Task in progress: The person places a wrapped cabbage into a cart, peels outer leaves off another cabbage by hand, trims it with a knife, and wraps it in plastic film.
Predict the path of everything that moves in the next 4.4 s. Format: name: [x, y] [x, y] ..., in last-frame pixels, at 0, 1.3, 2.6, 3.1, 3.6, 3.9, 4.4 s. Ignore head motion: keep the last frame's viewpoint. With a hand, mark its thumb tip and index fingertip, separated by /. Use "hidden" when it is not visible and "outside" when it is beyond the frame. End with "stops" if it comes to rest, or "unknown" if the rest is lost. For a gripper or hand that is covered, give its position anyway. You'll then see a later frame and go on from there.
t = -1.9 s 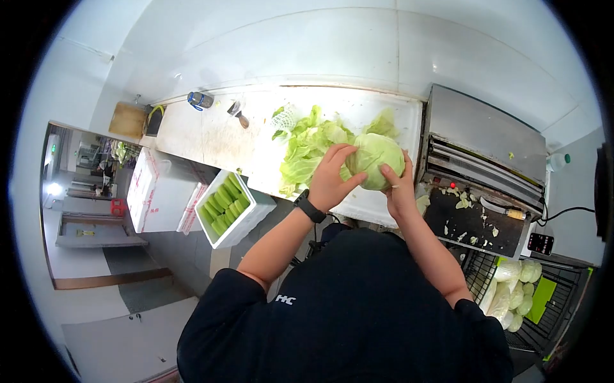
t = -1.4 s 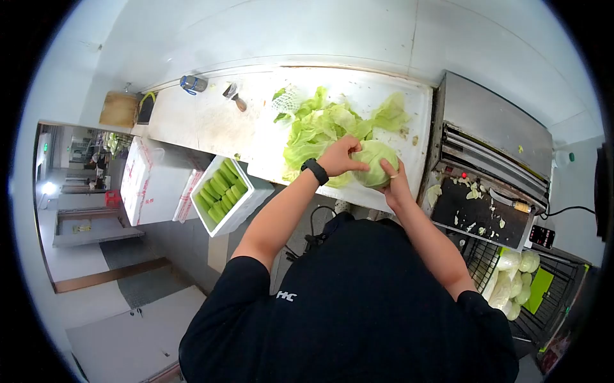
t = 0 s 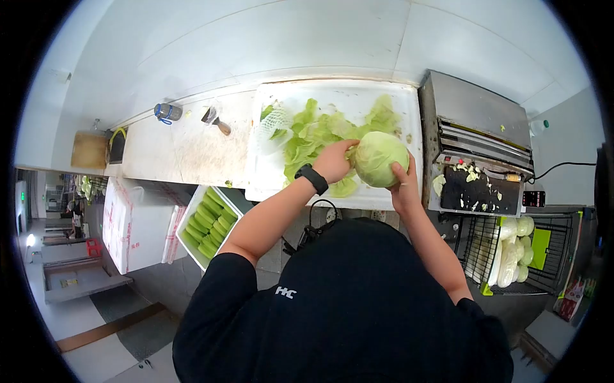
left hand: [350, 160]/[356, 138] [373, 162]/[371, 153] [373, 154]/[375, 147] [369, 156]/[371, 149] [343, 178]/[339, 173] [378, 169]/[377, 150] [370, 166]/[376, 161]
right hand: [394, 160]/[400, 146] [394, 160]/[403, 157] [379, 172]/[397, 149] [386, 155]/[390, 144] [389, 151]/[391, 143] [389, 149]/[388, 147] [384, 150]/[388, 141]

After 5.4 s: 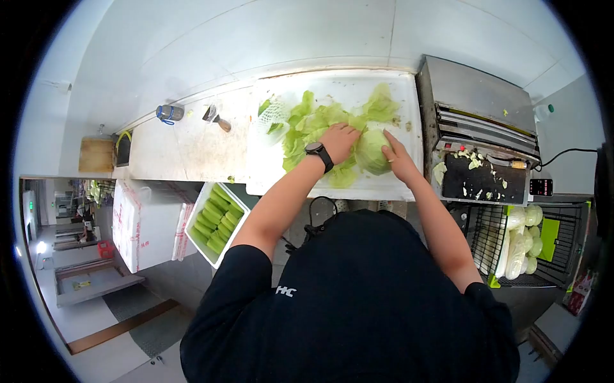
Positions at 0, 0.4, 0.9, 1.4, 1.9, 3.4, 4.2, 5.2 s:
left hand: [350, 142]/[361, 129] [343, 152]/[345, 150] [374, 166]/[373, 143] [371, 158]/[364, 150] [371, 152]/[360, 145] [367, 150]/[364, 149] [360, 157]/[365, 143] [366, 159]/[367, 148]
right hand: [380, 146]/[388, 130] [385, 157]/[393, 139] [387, 142]/[396, 133] [383, 148]/[395, 136] [389, 148]/[396, 137] [387, 158]/[395, 142] [383, 162]/[391, 143] unknown

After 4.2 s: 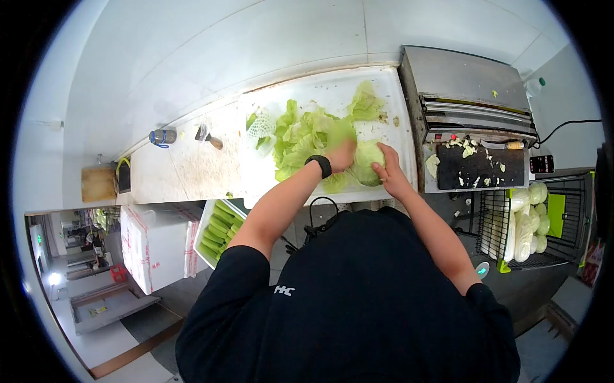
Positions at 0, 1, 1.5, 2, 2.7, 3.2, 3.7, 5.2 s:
round green cabbage: [367, 163] [369, 162] [369, 161] [374, 145] [378, 123] [386, 119] [360, 106] [380, 140]
left hand: [350, 160]/[354, 145] [355, 161]/[357, 149] [352, 157]/[354, 147] [340, 133]/[348, 129] [369, 145]/[358, 95] [312, 101]/[306, 82] [340, 132]/[331, 88] [373, 151]/[375, 108]

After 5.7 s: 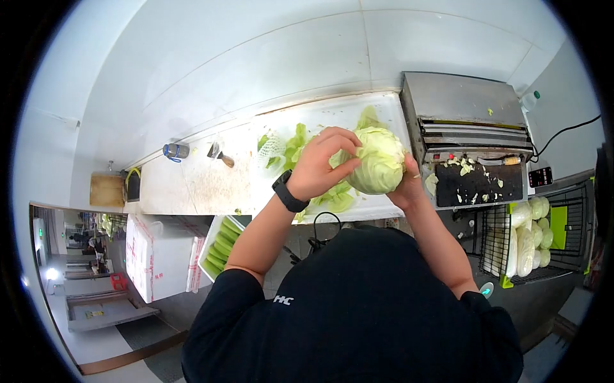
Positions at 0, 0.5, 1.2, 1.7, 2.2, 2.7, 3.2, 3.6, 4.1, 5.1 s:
round green cabbage: [374, 160] [378, 157] [389, 144] [404, 115] [384, 143] [392, 141] [396, 134] [403, 125] [411, 120] [396, 150]
left hand: [356, 164]/[355, 146] [355, 163]/[355, 156] [347, 176]/[360, 174] [345, 193]/[349, 182] [363, 152]/[358, 112] [347, 137]/[350, 124] [340, 142]/[345, 131] [349, 182]/[354, 179] [330, 162]/[330, 143] [347, 162]/[349, 149]
right hand: [409, 151]/[377, 139] [408, 150]/[384, 137] [433, 138]/[397, 124] [442, 121]/[406, 101] [425, 132]/[382, 121] [427, 130]/[381, 121] [438, 129]/[390, 110] [444, 126]/[400, 106] [448, 123]/[404, 101] [436, 146]/[392, 127]

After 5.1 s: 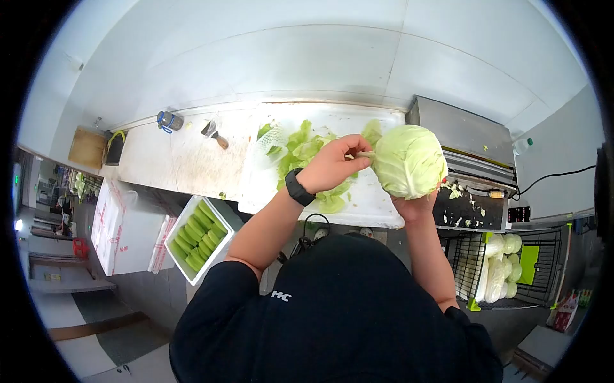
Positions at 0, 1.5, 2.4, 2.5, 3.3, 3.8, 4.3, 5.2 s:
round green cabbage: [409, 161] [389, 151] [389, 127] [394, 124] [384, 124] [404, 140] [419, 189] [498, 201]
left hand: [367, 161]/[369, 150] [381, 170]/[370, 149] [369, 180]/[363, 178] [355, 169]/[348, 155] [369, 151]/[359, 135] [337, 172]/[337, 148] [400, 191]/[396, 159] [501, 209]/[507, 187]
right hand: [446, 164]/[408, 140] [417, 147]/[395, 140] [420, 126]/[393, 115] [425, 125]/[398, 113] [413, 128]/[393, 115] [426, 142]/[388, 122] [427, 210]/[441, 175] [500, 190]/[474, 182]

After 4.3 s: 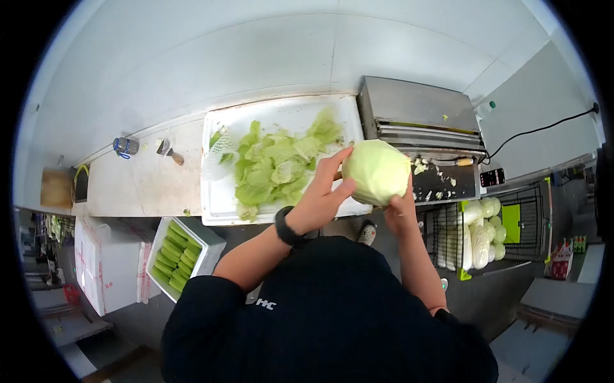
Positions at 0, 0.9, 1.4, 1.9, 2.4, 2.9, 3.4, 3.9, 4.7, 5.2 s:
round green cabbage: [376, 172] [465, 171] [451, 163] [425, 179] [428, 174] [436, 176] [433, 174] [429, 173] [427, 172] [422, 173]
curved knife with wooden handle: [455, 163] [455, 163] [455, 163] [455, 163] [455, 163] [458, 169] [447, 189] [441, 192] [434, 185] [430, 203]
left hand: [355, 179]/[346, 145] [471, 179]/[473, 155] [450, 159]/[444, 137] [429, 183]/[419, 155] [427, 191]/[432, 153] [435, 193]/[439, 160] unknown
right hand: [387, 194]/[399, 154] [467, 159]/[437, 155] [464, 155]/[432, 158] [445, 163]/[428, 175] [439, 169]/[433, 168] [465, 169]/[466, 167] [455, 193]/[450, 190] [445, 196]/[444, 193] [439, 192]/[438, 192] [434, 209]/[434, 208]

